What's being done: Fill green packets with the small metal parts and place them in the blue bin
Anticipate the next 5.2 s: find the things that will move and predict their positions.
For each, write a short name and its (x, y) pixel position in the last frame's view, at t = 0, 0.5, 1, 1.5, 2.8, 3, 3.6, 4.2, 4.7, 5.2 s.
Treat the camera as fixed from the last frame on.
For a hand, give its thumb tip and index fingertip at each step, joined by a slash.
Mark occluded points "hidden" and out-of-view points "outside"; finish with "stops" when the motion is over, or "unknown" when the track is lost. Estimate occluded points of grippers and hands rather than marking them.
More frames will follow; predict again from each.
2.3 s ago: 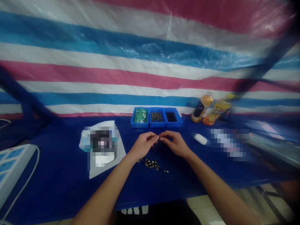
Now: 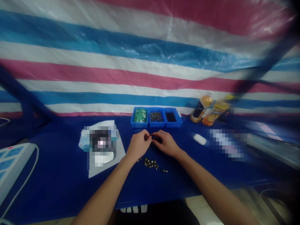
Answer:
bunch of small metal parts: (150, 164) (150, 164) (150, 164) (150, 164) (147, 160) stops
left hand: (150, 137)/(149, 139) (153, 136)/(151, 138) (154, 136)/(153, 139) (154, 134)/(154, 138) (104, 158)/(93, 148) (105, 157)/(96, 150) (107, 155)/(98, 150) (112, 155)/(108, 149) (113, 155)/(108, 148) (131, 155)/(132, 148)
right hand: (153, 141)/(151, 136) (154, 138)/(154, 137) (157, 137)/(155, 136) (162, 130)/(161, 127) (151, 156)/(149, 153) (152, 151)/(149, 150) (159, 140)/(155, 138) (160, 136)/(158, 134) (164, 130)/(165, 139) (156, 155)/(155, 149)

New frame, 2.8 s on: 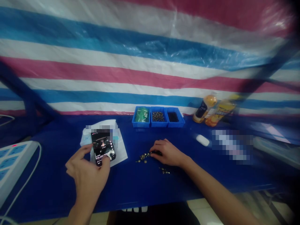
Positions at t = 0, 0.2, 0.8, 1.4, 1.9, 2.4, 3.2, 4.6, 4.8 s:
left hand: (105, 157)/(95, 148) (106, 157)/(98, 149) (108, 154)/(99, 149) (113, 155)/(109, 149) (114, 155)/(109, 147) (132, 155)/(134, 148) (156, 137)/(159, 134) (156, 133)/(156, 134) (155, 133)/(156, 134)
right hand: (153, 156)/(150, 153) (154, 152)/(151, 150) (160, 141)/(157, 138) (162, 136)/(160, 134) (166, 129)/(167, 139) (158, 155)/(156, 149) (162, 144)/(158, 145) (159, 141)/(158, 135) (156, 147)/(154, 144)

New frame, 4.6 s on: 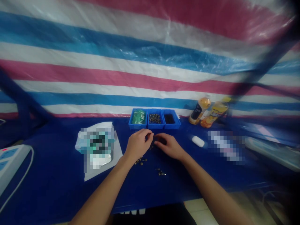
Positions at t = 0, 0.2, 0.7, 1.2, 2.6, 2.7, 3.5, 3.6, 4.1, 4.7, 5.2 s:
left hand: (152, 135)/(152, 136) (152, 135)/(153, 136) (152, 136)/(153, 136) (132, 154)/(125, 148) (113, 160)/(99, 156) (111, 160)/(94, 156) (107, 161)/(80, 155) (106, 161)/(81, 154) (110, 156)/(90, 145) (109, 151)/(95, 144) (137, 153)/(138, 145)
right hand: (156, 143)/(155, 137) (152, 149)/(151, 146) (158, 142)/(154, 140) (163, 136)/(161, 135) (162, 137)/(160, 136) (162, 137)/(160, 136) (164, 132)/(165, 134) (163, 132)/(165, 122) (143, 160)/(139, 154) (148, 161)/(143, 155) (154, 151)/(154, 150)

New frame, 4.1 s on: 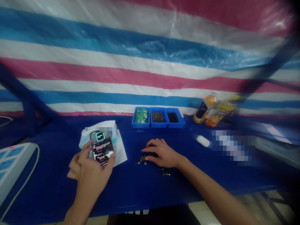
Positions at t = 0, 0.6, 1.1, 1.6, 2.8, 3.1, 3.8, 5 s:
left hand: (114, 154)/(94, 144) (112, 150)/(98, 143) (141, 153)/(141, 144) (153, 141)/(155, 141) (152, 145)/(155, 145) (155, 142)/(155, 141) (156, 144)/(157, 145) (134, 129)/(131, 128)
right hand: (147, 160)/(142, 153) (151, 160)/(147, 154) (157, 150)/(157, 149) (159, 137)/(159, 142) (154, 146)/(155, 145) (157, 140)/(155, 142) (163, 134)/(161, 127) (147, 165)/(140, 158)

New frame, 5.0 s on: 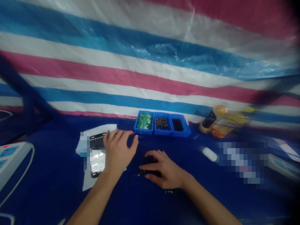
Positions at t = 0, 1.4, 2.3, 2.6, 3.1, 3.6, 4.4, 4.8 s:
left hand: (136, 136)/(134, 135) (150, 150)/(152, 150) (147, 147)/(149, 147) (144, 144)/(145, 144) (142, 141)/(143, 142) (143, 143)/(144, 143) (151, 149)/(153, 149) (154, 152)/(156, 152)
right hand: (148, 178)/(140, 170) (160, 152)/(156, 150) (153, 171)/(151, 159) (144, 186)/(139, 162) (137, 172)/(136, 165) (153, 192)/(157, 181) (151, 153)/(155, 155) (156, 149)/(158, 149)

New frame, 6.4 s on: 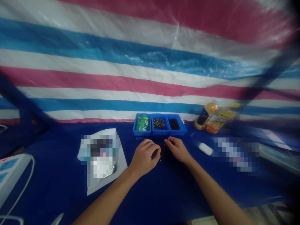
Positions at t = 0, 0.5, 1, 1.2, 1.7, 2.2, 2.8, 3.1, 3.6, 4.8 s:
left hand: (158, 150)/(161, 151) (159, 151)/(161, 151) (164, 161)/(164, 150) (163, 159)/(163, 150) (160, 155)/(163, 151) (163, 157)/(165, 153) (163, 157)/(164, 153) (162, 156)/(164, 153) (164, 160)/(164, 154) (166, 157)/(164, 152)
right hand: (165, 140)/(168, 147) (166, 148)/(162, 147) (166, 146)/(164, 146) (167, 146)/(164, 143) (167, 143)/(162, 141) (166, 141)/(165, 140) (166, 141)/(164, 135) (169, 154)/(162, 152) (167, 151)/(163, 151) (175, 132)/(179, 142)

